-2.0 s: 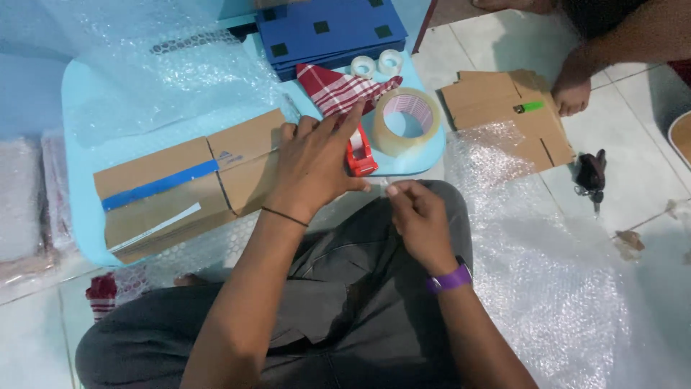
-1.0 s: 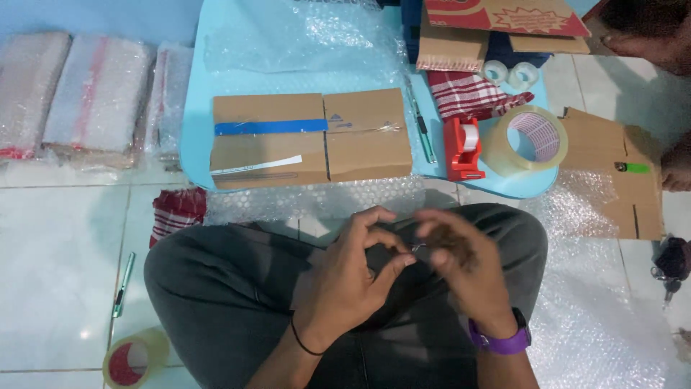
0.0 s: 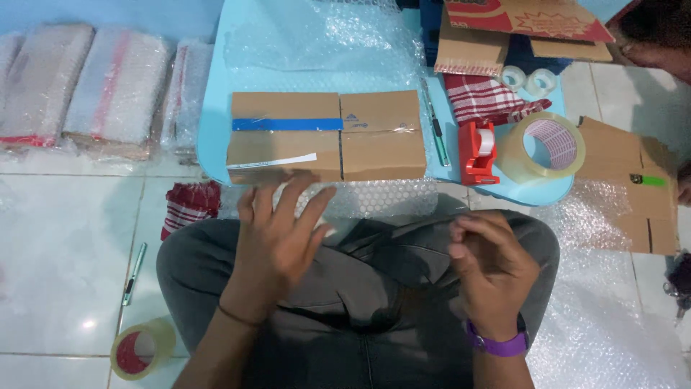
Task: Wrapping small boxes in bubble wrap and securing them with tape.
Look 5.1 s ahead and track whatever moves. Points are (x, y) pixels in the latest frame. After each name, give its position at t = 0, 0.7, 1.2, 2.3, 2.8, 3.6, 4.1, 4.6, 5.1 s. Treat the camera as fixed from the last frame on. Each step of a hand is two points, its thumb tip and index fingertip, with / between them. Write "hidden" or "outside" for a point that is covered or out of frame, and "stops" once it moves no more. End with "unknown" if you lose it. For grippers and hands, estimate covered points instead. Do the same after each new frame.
flat cardboard box with blue tape stripe: (326, 137) (326, 137) (326, 137) (326, 137) (326, 137) (326, 137) (322, 134) (321, 173) (327, 225)
bubble wrap sheet: (324, 67) (322, 75) (318, 76) (316, 78) (317, 80) (317, 77) (319, 79) (317, 104) (318, 149)
short strip of clear tape: (451, 229) hidden hidden (328, 144) (324, 149) (333, 145) hidden hidden hidden
left hand: (325, 219)/(331, 191) (313, 157)/(313, 148) (314, 165)/(320, 163) (318, 168)/(317, 152) (312, 174)/(325, 161) (314, 172)/(326, 159) (316, 170)/(320, 153) (311, 228)/(313, 197) (310, 284)/(304, 225)
right hand: (449, 246)/(459, 224) (369, 158)/(365, 104) (367, 153)/(367, 105) (325, 137)/(332, 148) (328, 141)/(324, 140) (349, 145)/(332, 140) (341, 182)/(326, 142) (338, 211)/(322, 182) (343, 264)/(333, 236)

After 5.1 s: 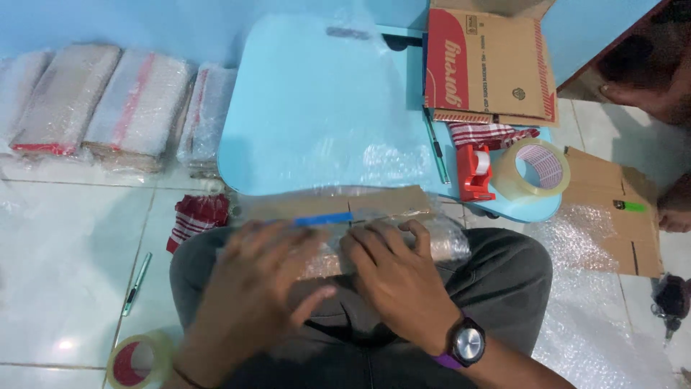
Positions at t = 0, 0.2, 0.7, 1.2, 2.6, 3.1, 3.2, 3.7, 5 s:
flat cardboard box with blue tape stripe: (340, 232) (343, 246) (346, 252) (349, 227) (346, 179) (325, 163) (325, 164) (325, 171) (322, 141)
bubble wrap sheet: (335, 162) (332, 176) (332, 166) (322, 148) (324, 120) (311, 132) (311, 133) (308, 142) (299, 134)
left hand: (325, 286)/(323, 229) (318, 192)/(313, 140) (313, 102)/(312, 74) (314, 79)/(311, 44) (316, 26)/outside (267, 167)/(264, 140) (268, 167)/(268, 139) (281, 164)/(285, 149) (242, 137)/(241, 111)
right hand: (355, 269)/(347, 241) (358, 268)/(345, 250) (371, 274)/(357, 252) (382, 242)/(367, 219) (389, 172)/(358, 150) (327, 131)/(318, 119) (332, 135)/(321, 115) (326, 204)/(307, 142) (324, 141)/(320, 132)

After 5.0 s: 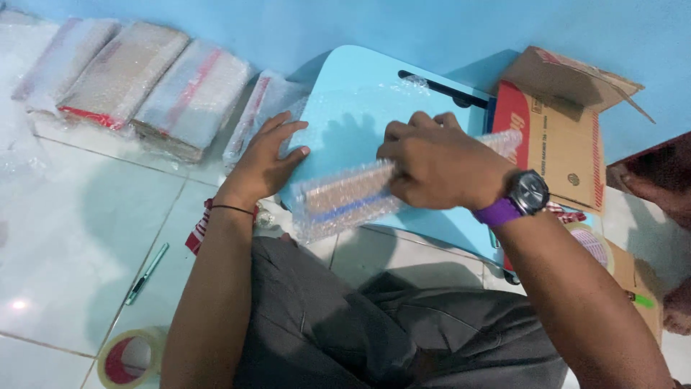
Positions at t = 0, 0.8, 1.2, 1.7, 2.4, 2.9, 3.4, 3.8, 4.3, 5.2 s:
flat cardboard box with blue tape stripe: (394, 182) (359, 170) (363, 173) (384, 223) (347, 142) (345, 148) (355, 155) (377, 204) (383, 166) (370, 169)
bubble wrap sheet: (367, 168) (355, 157) (361, 161) (377, 202) (347, 142) (345, 148) (355, 155) (377, 203) (383, 165) (370, 169)
left hand: (304, 154)/(308, 129) (283, 129)/(267, 118) (275, 125)/(259, 107) (277, 157)/(274, 130) (226, 118)/(224, 105) (346, 219)/(349, 168) (330, 226)/(352, 206) (317, 253)/(343, 239) (316, 125)/(316, 111) (390, 209)/(382, 162)
right hand: (402, 184)/(395, 173) (360, 154)/(347, 133) (349, 233)/(337, 172) (375, 273)/(357, 224) (324, 132)/(320, 108) (352, 146)/(333, 117) (381, 227)/(375, 187) (395, 233)/(396, 219) (406, 144)/(398, 119) (408, 170)/(408, 161)

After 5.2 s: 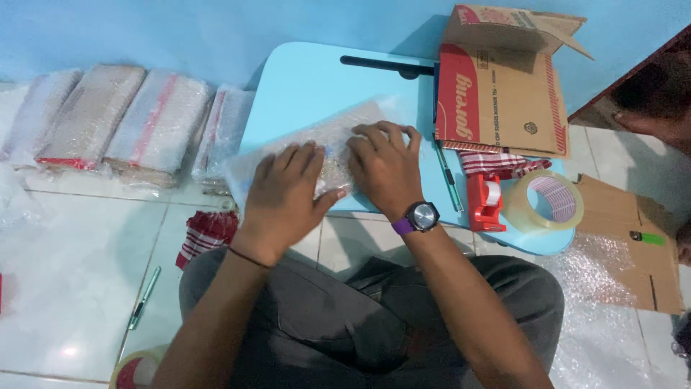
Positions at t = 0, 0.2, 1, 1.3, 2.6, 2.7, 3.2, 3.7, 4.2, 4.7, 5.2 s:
flat cardboard box with blue tape stripe: (322, 160) (318, 174) (335, 189) (334, 188) (330, 182) stops
bubble wrap sheet: (322, 160) (318, 172) (334, 185) (333, 185) (329, 179) stops
left hand: (339, 195)/(322, 151) (349, 209)/(318, 171) (337, 191)/(341, 156) (316, 173)/(318, 131) (471, 236)/(496, 166) (475, 237)/(499, 170) (484, 238)/(504, 177) (479, 234)/(510, 164) (480, 235)/(515, 178) (480, 236)/(510, 187) (479, 233)/(506, 181)
right hand: (353, 153)/(351, 145) (368, 175)/(378, 153) (364, 155)/(354, 150) (339, 181)/(342, 148) (505, 216)/(489, 220) (508, 220)/(494, 229) (495, 251)/(485, 261) (492, 249)/(483, 258) (495, 252)/(484, 259) (499, 250)/(487, 258) (497, 244)/(484, 253)

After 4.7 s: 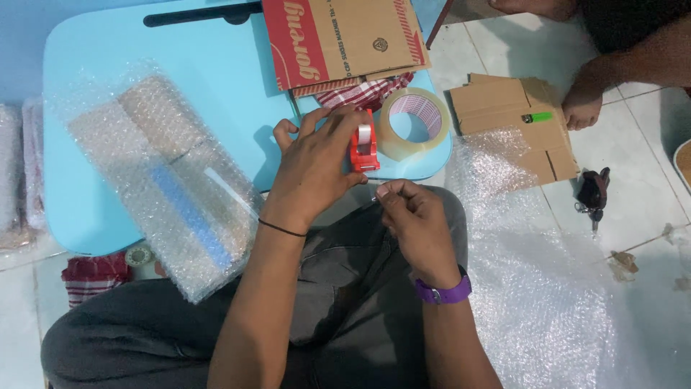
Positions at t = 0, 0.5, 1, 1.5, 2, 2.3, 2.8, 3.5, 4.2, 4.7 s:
flat cardboard box with blue tape stripe: (164, 182) (164, 182) (164, 182) (164, 182) (164, 182) (164, 182) (164, 182) (164, 182) (175, 191) (178, 194)
bubble wrap sheet: (162, 178) (162, 178) (162, 178) (162, 178) (162, 178) (162, 178) (162, 178) (162, 178) (172, 187) (175, 189)
short strip of clear tape: (371, 188) (371, 187) (368, 178) (378, 191) (377, 229) (343, 237) (234, 225) (198, 207) (165, 160) (159, 151)
left hand: (361, 182)/(368, 121) (358, 179)/(363, 116) (359, 178)/(362, 118) (361, 182)/(363, 114) (375, 228)/(370, 179) (327, 245)/(313, 215) (219, 250)/(203, 219) (135, 233)/(90, 222) (139, 181)/(128, 142) (174, 190)/(139, 144)
right hand: (381, 190)/(374, 202) (378, 184)/(371, 198) (370, 180)/(364, 191) (383, 196)/(377, 204) (378, 239)/(374, 246) (345, 242)/(350, 214) (255, 220)/(270, 225) (218, 197)/(220, 201) (177, 174)/(161, 99) (165, 153)/(161, 127)

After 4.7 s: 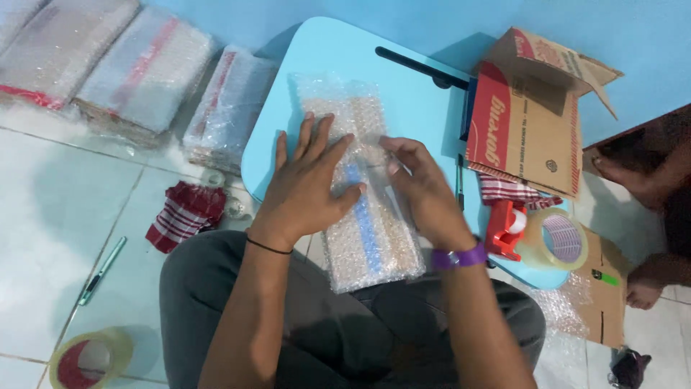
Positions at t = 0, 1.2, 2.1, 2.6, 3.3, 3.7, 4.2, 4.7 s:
flat cardboard box with blue tape stripe: (356, 192) (353, 191) (360, 190) (372, 192) (380, 214) (396, 213) (361, 176) (387, 186)
bubble wrap sheet: (355, 187) (352, 186) (360, 185) (372, 189) (373, 210) (389, 209) (356, 176) (385, 187)
left hand: (362, 189)/(350, 138) (361, 190)/(352, 138) (333, 178)/(312, 137) (366, 195)/(326, 131) (274, 173)/(248, 149) (279, 165)/(267, 155) (254, 168)/(253, 167) (285, 164)/(277, 144)
right hand: (388, 163)/(387, 139) (363, 160)/(390, 139) (422, 264)/(426, 244) (444, 258)/(434, 236) (461, 271)/(482, 238) (471, 262)/(505, 235) (442, 174)/(476, 150) (589, 292)/(600, 266)

